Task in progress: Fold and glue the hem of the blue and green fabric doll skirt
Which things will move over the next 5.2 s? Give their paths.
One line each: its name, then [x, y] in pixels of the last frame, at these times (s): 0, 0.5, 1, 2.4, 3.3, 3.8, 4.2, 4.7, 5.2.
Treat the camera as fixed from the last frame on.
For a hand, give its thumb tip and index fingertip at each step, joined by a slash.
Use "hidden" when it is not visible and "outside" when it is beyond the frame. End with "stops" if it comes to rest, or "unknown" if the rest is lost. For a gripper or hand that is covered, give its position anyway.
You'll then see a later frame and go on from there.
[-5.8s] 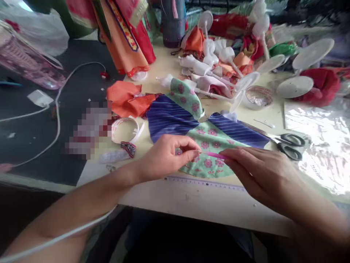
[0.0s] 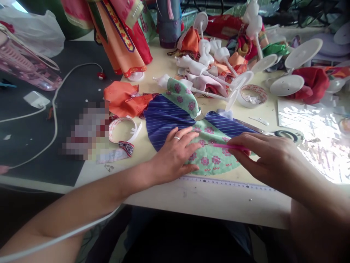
pink pen-like tool: [229, 147] [229, 145] [249, 128] [332, 85] outside [300, 223] [287, 218] [284, 214] [257, 194]
left hand: [201, 168]/[201, 148] [201, 158]/[201, 141] [201, 184]/[190, 183] [190, 188]/[201, 176] [189, 187]/[196, 178] [184, 182]/[191, 176] [183, 182]/[191, 177] [183, 181]/[190, 176] [195, 198]/[203, 194]
right hand: [234, 148]/[229, 147] [236, 147]/[231, 147] [252, 132]/[249, 129] [326, 90]/[326, 94] outside/[346, 148] [306, 228]/[300, 225] [292, 222]/[285, 218] [290, 218]/[283, 214] [262, 197]/[255, 194]

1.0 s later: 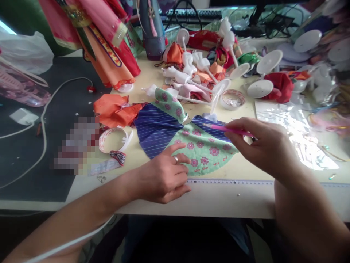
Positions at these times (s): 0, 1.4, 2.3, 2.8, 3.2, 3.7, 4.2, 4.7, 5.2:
pink pen-like tool: [227, 129] [285, 90] [323, 141] [281, 211] [271, 208] [268, 205] [242, 188] [218, 176] [214, 174]
left hand: [190, 185]/[180, 185] [182, 190]/[191, 177] [180, 189]/[186, 180] [176, 185]/[182, 178] [175, 185]/[181, 179] [174, 185]/[180, 178] [187, 199]/[193, 194] [200, 196]/[202, 188] [198, 190]/[199, 181]
right hand: [230, 133]/[227, 131] [282, 94]/[283, 97] [309, 142]/[298, 140] [287, 216]/[281, 213] [276, 212]/[269, 209] [274, 209]/[267, 205] [246, 191]/[240, 189] [220, 177]/[215, 176] [217, 175]/[213, 175]

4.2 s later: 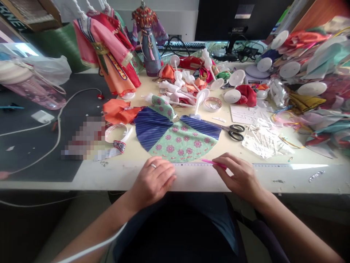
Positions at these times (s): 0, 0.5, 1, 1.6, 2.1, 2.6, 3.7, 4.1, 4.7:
pink pen-like tool: [214, 164] [197, 157] [195, 156] [195, 157] [198, 155] [197, 154] [200, 156] [200, 154] [200, 153]
left hand: [172, 175]/[177, 169] [183, 171]/[185, 166] [182, 167]/[183, 162] [186, 168]/[184, 151] [184, 168]/[183, 149] [183, 167]/[186, 152] [182, 169]/[186, 162] stops
right hand: [217, 165]/[213, 164] [199, 157]/[195, 157] [197, 157]/[194, 158] [198, 157]/[195, 158] [201, 157]/[199, 156] [203, 156]/[199, 157] [203, 157]/[201, 159] [205, 157]/[201, 159] [206, 158]/[198, 156]

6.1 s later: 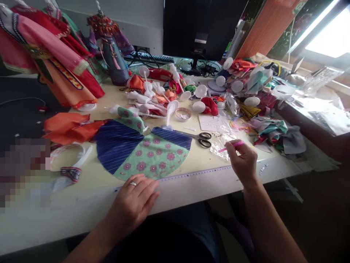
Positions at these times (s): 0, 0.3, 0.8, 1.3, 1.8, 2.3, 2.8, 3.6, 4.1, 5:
pink pen-like tool: [230, 147] [232, 126] [226, 126] [225, 126] [225, 126] [230, 125] [185, 157] [171, 174] [171, 178] [157, 175]
left hand: [155, 190]/[159, 182] [155, 190]/[158, 183] [155, 191]/[159, 182] [155, 191]/[158, 183] [155, 191]/[159, 182] [155, 191]/[159, 183] [148, 186]/[148, 172] [149, 187]/[150, 189] [146, 187]/[148, 192] [148, 188]/[150, 191]
right hand: [227, 143]/[226, 146] [229, 125]/[227, 125] [221, 125]/[219, 124] [221, 125]/[219, 125] [220, 125]/[219, 125] [226, 123]/[224, 122] [187, 152]/[185, 154] [174, 169]/[171, 172] [175, 174]/[168, 176] [154, 186]/[148, 188]

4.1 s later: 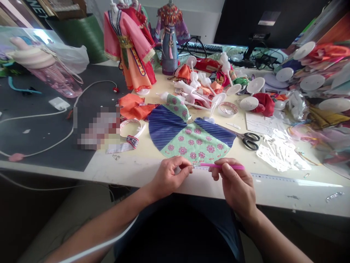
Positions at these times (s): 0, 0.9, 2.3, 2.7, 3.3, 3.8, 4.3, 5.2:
pink pen-like tool: [220, 167] [204, 160] [205, 155] [200, 155] [201, 159] [208, 156] [210, 170] [206, 173]
left hand: [191, 168]/[192, 173] [194, 170]/[194, 173] [188, 161]/[189, 160] [188, 163]/[190, 160] [185, 162]/[189, 155] [183, 155]/[178, 146] stops
right hand: [225, 163]/[218, 163] [199, 169]/[196, 169] [198, 165]/[204, 164] [196, 166]/[201, 166] [196, 169]/[198, 167] [200, 174]/[204, 156] [212, 175]/[207, 165] [207, 176]/[202, 170]

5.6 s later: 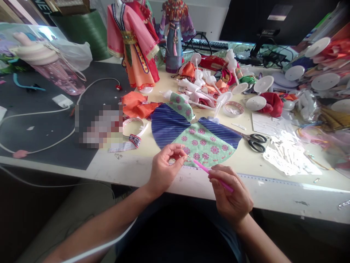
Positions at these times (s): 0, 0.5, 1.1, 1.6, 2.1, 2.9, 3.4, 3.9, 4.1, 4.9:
pink pen-like tool: [212, 175] [217, 172] [221, 171] [219, 171] [219, 171] [224, 173] [228, 172] [228, 165] [227, 157] [217, 160]
left hand: [186, 157]/[183, 148] [187, 158]/[185, 149] [200, 179]/[200, 177] [201, 177]/[199, 175] [201, 177]/[199, 176] [202, 176]/[200, 172] [202, 178]/[201, 172] [199, 174]/[199, 168] [193, 167]/[192, 161] [181, 152]/[184, 151]
right hand: [213, 179]/[210, 173] [219, 176]/[217, 170] [223, 173]/[219, 172] [220, 173]/[217, 171] [219, 173]/[217, 171] [226, 174]/[223, 174] [228, 176]/[225, 170] [228, 174]/[223, 165] [225, 169]/[218, 160] [214, 171]/[209, 162]

